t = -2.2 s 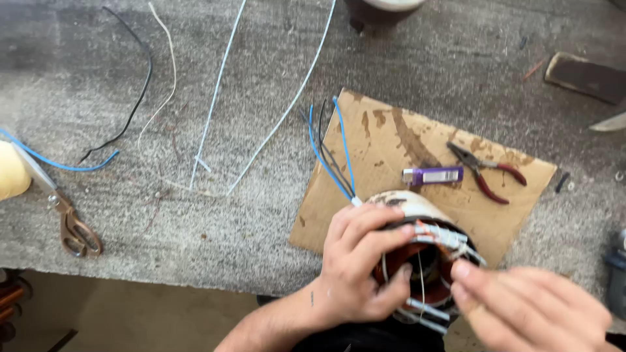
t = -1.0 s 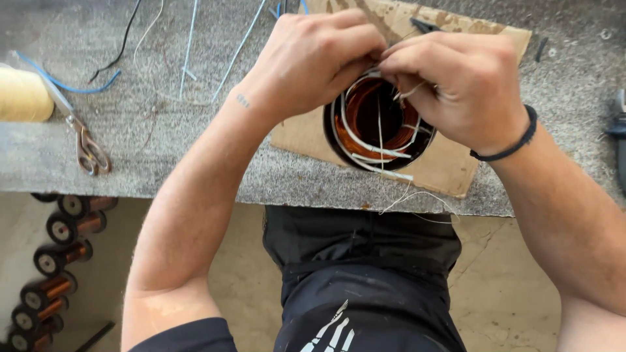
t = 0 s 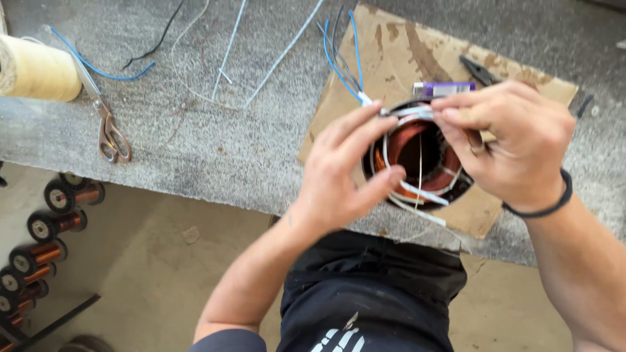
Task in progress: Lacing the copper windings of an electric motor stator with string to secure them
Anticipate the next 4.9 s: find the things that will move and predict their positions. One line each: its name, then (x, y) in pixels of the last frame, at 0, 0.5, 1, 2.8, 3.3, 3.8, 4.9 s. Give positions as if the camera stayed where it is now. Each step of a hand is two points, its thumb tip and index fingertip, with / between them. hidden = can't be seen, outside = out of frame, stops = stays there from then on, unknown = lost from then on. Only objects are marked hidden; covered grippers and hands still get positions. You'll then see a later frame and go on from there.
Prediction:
motor stator with copper windings: (419, 154) (408, 142) (415, 150) (422, 156) stops
copper wire lacing needle: (476, 145) (487, 141) (437, 148) hidden hidden (478, 114) hidden
left hand: (398, 169)/(393, 121) (390, 176)/(387, 137) (397, 196)/(402, 184) (376, 189)/(373, 140) (377, 190)/(375, 140) stops
right hand: (436, 109)/(448, 123) (447, 134)/(446, 116) (465, 163)/(450, 144) unknown

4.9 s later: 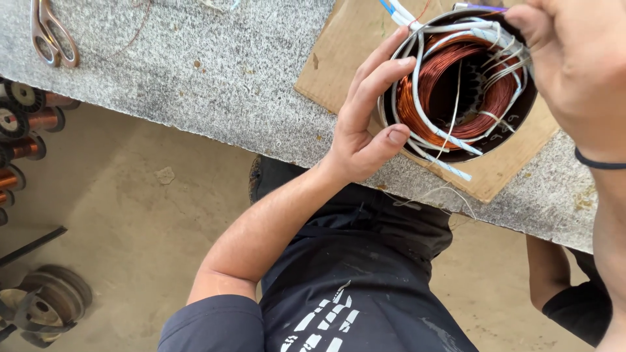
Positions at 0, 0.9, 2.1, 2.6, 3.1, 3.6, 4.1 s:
motor stator with copper windings: (460, 86) (474, 75) (480, 2) (443, 109) (433, 140) (467, 38) (446, 120)
white lacing string: hidden (465, 112) (488, 166) (469, 185) (455, 221) (468, 210) (485, 195)
copper wire lacing needle: hidden (515, 60) (536, 133) (462, 178) (432, 224) (443, 212) (456, 197)
left hand: (402, 127)/(410, 62) (491, 24)/(428, 54) (515, 8)/outside (475, 34)/(468, 32) (476, 47)/(466, 49) (478, 58)/(469, 52) (480, 64)/(473, 54)

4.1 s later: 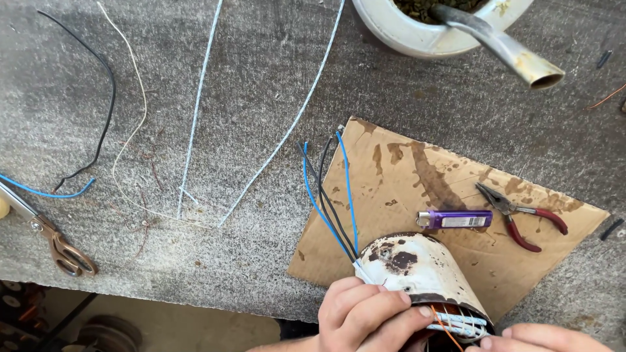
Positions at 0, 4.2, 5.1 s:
motor stator with copper windings: (423, 290) (438, 329) (427, 309)
white lacing string: (471, 330) (429, 325) (433, 348)
copper wire lacing needle: (446, 330) (482, 267) (465, 303)
left hand: (433, 329)/(428, 311) (411, 340)/(414, 336) (411, 345)/(414, 320)
right hand: (504, 329)/(494, 310) (437, 260)/(432, 259) outside

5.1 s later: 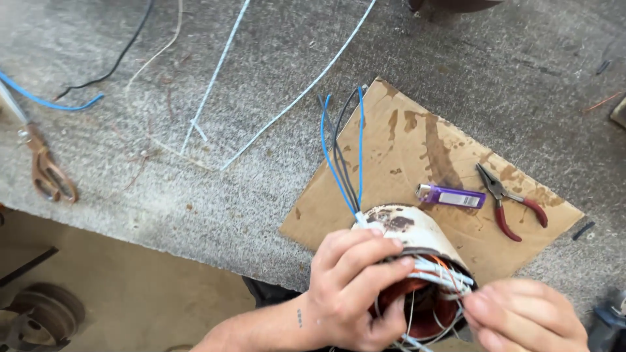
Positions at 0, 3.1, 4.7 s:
motor stator with copper windings: (416, 269) (412, 273) (426, 310)
white lacing string: (412, 313) (440, 316) (411, 332)
copper wire lacing needle: (448, 274) (426, 310) (452, 259)
left hand: (401, 290)/(408, 265) (438, 283)/(425, 256) (410, 277)/(422, 255)
right hand: (466, 324)/(484, 327) (461, 324)/(439, 330) (422, 241)/(427, 238)

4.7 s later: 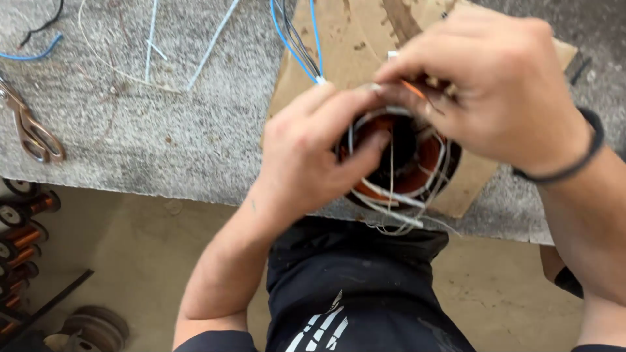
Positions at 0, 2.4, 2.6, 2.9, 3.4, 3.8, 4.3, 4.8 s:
motor stator with copper windings: (399, 152) (399, 133) (409, 149) (397, 175) (391, 172) (389, 151) (394, 138) (394, 146)
white lacing string: (391, 186) (387, 195) (389, 210) (381, 204) (384, 231) (388, 213) (407, 215) (396, 224)
left hand: (380, 129)/(383, 92) (359, 132)/(372, 147) (365, 142)/(366, 162) (341, 192)/(331, 200) (378, 166)/(391, 164) (406, 99)/(394, 112) (417, 79)/(426, 91) (408, 95)/(405, 97)

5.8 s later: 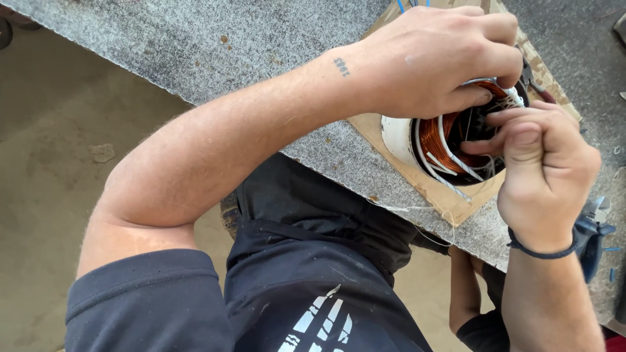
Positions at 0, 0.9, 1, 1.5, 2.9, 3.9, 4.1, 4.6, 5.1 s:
white lacing string: (430, 210) (438, 230) (424, 243) (354, 257) (380, 208) (398, 209) (372, 226) (364, 225) (340, 203)
copper wire lacing needle: hidden (454, 337) (403, 351) hidden hidden (304, 208) (301, 203) (300, 195) (250, 147)
left hand: (488, 96)/(492, 85) (424, 348)/(422, 330) outside (304, 275)/(298, 289) (405, 204)/(371, 209) (288, 193)/(295, 185) (272, 209)/(293, 154) (268, 216)/(314, 164) (196, 155)/(238, 104)
right hand: (524, 117)/(498, 123) (515, 301)/(489, 274) (443, 234)/(450, 221) outside/(295, 345) (304, 337)/(290, 323) (391, 245)/(382, 232) (395, 255)/(373, 232) (492, 94)/(496, 85) (483, 105)/(489, 77)

